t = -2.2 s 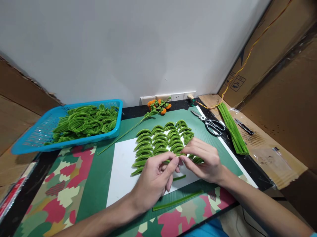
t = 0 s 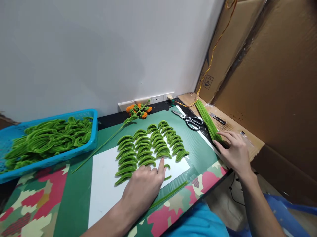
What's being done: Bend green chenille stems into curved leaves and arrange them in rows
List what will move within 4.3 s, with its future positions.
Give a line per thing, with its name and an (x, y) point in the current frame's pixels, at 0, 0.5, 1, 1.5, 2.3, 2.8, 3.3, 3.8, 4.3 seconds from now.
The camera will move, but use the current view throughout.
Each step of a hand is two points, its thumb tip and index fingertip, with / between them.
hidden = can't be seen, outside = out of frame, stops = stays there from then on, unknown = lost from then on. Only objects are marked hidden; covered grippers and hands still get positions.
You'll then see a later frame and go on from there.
bundle of green chenille stems: (209, 122) (209, 122) (209, 122) (209, 122) (209, 122) (210, 124) (214, 125) (209, 122) (214, 125)
left hand: (159, 170)/(163, 159) (163, 171)/(163, 160) (166, 173)/(168, 171) (173, 194)/(176, 193) (174, 193)/(175, 197) (174, 193)/(173, 199) (173, 194)/(175, 197) stops
right hand: (215, 140)/(216, 134) (220, 138)/(220, 139) (225, 128)/(225, 129) (229, 99)/(231, 101) (226, 98)/(228, 102) (209, 121)/(214, 122) (216, 123)/(212, 119) (213, 116)/(214, 112) (218, 111)/(220, 108)

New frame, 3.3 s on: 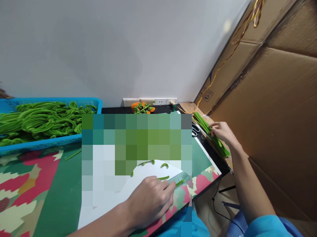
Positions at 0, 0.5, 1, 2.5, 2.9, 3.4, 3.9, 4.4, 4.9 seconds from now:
long green chenille stem: hidden hidden (207, 117) (224, 108) (199, 157) (216, 129) (208, 122) (168, 153) (163, 156)
long green chenille stem: hidden hidden hidden (211, 168) (210, 165) (228, 149) hidden hidden hidden
left hand: (170, 191)/(171, 195) (169, 194)/(170, 195) (169, 194)/(171, 194) (170, 195)/(171, 194) (170, 194)/(172, 193) (169, 194)/(172, 193) (169, 193)/(173, 193) (172, 166)/(176, 162) (170, 149)/(168, 157)
right hand: (212, 131)/(209, 128) (212, 124)/(212, 121) (217, 121)/(218, 119) (225, 124)/(226, 128) (207, 166)/(209, 165) (223, 143)/(224, 145) (212, 129)/(213, 128) (189, 166)/(187, 178) (181, 179)/(177, 163)

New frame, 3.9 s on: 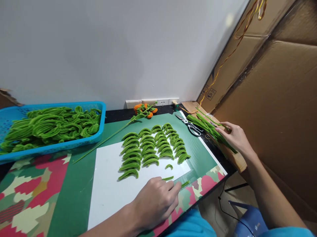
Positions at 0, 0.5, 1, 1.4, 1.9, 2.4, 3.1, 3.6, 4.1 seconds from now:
long green chenille stem: (212, 120) (173, 155) (167, 158) (174, 165) (183, 182) (184, 177) (199, 185) (189, 183) (195, 184)
left hand: (175, 194)/(178, 194) (177, 168)/(180, 163) (174, 151)/(172, 158) (178, 157)/(175, 163) (179, 160)/(176, 165) (185, 164)/(181, 169) (197, 193)/(196, 209) (185, 176)/(192, 176) (193, 187)/(194, 209)
right hand: (217, 128)/(218, 127) (194, 167)/(192, 180) (186, 181)/(181, 164) (208, 188)/(206, 184) (184, 188)/(181, 185) (196, 170)/(189, 171) (204, 171)/(197, 177) (191, 178)/(188, 179) (201, 169)/(196, 170)

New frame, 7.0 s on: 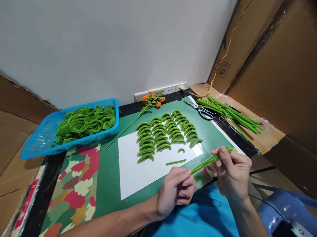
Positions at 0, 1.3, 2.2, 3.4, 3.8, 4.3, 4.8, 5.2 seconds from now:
long green chenille stem: (206, 163) (208, 162) (212, 165) (198, 156) (197, 159) (192, 155) (189, 154) (189, 158)
left hand: (192, 170)/(183, 187) (195, 165)/(184, 183) (205, 179)/(204, 196) (192, 154)/(191, 156) (194, 158)/(190, 161) (191, 151)/(187, 158) (191, 153)/(186, 157) (193, 159)/(188, 161)
right hand: (219, 149)/(212, 153) (226, 146)/(217, 152) (221, 145)/(214, 151) (207, 156)/(206, 156) (203, 160)/(203, 160) (205, 158)/(198, 158) (196, 159)/(192, 159) (194, 165)/(189, 163)

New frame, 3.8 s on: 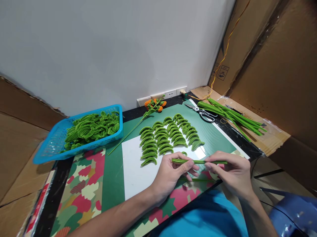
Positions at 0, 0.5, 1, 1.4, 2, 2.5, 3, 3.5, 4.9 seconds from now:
long green chenille stem: (199, 162) (194, 158) (191, 156) (191, 161) (194, 166) (193, 167) (192, 161) (188, 157) (189, 161)
left hand: (196, 160)/(192, 164) (193, 154)/(189, 161) (194, 156)/(189, 160) (195, 162)/(190, 164) (199, 166)/(196, 169) (198, 164)/(194, 167) (198, 165)/(193, 162) (194, 159)/(188, 158) (191, 162)/(193, 165)
right hand: (206, 162)/(206, 163) (208, 161)/(200, 160) (198, 161)/(195, 162) (197, 168)/(191, 166) (198, 171)/(196, 180) (196, 170)/(195, 177) (204, 166)/(194, 162) (203, 163)/(191, 160) (200, 166)/(191, 164)

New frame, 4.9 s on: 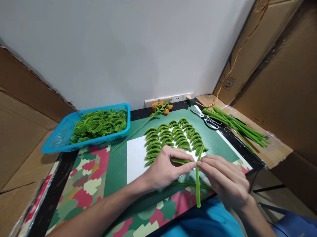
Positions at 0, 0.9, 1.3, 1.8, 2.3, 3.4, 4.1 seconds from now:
long green chenille stem: (196, 163) (194, 159) (192, 154) (193, 160) (191, 155) (192, 155) (198, 153)
left hand: (198, 164)/(198, 168) (189, 161)/(193, 165) (196, 156)/(192, 157) (187, 163)/(195, 167) (193, 156)/(194, 160) (195, 156)/(193, 159) (194, 147)/(183, 159)
right hand: (206, 170)/(198, 166) (193, 159)/(195, 169) (204, 163)/(195, 156) (193, 161)/(194, 167) (201, 162)/(193, 159) (193, 156)/(192, 161) (200, 153)/(202, 165)

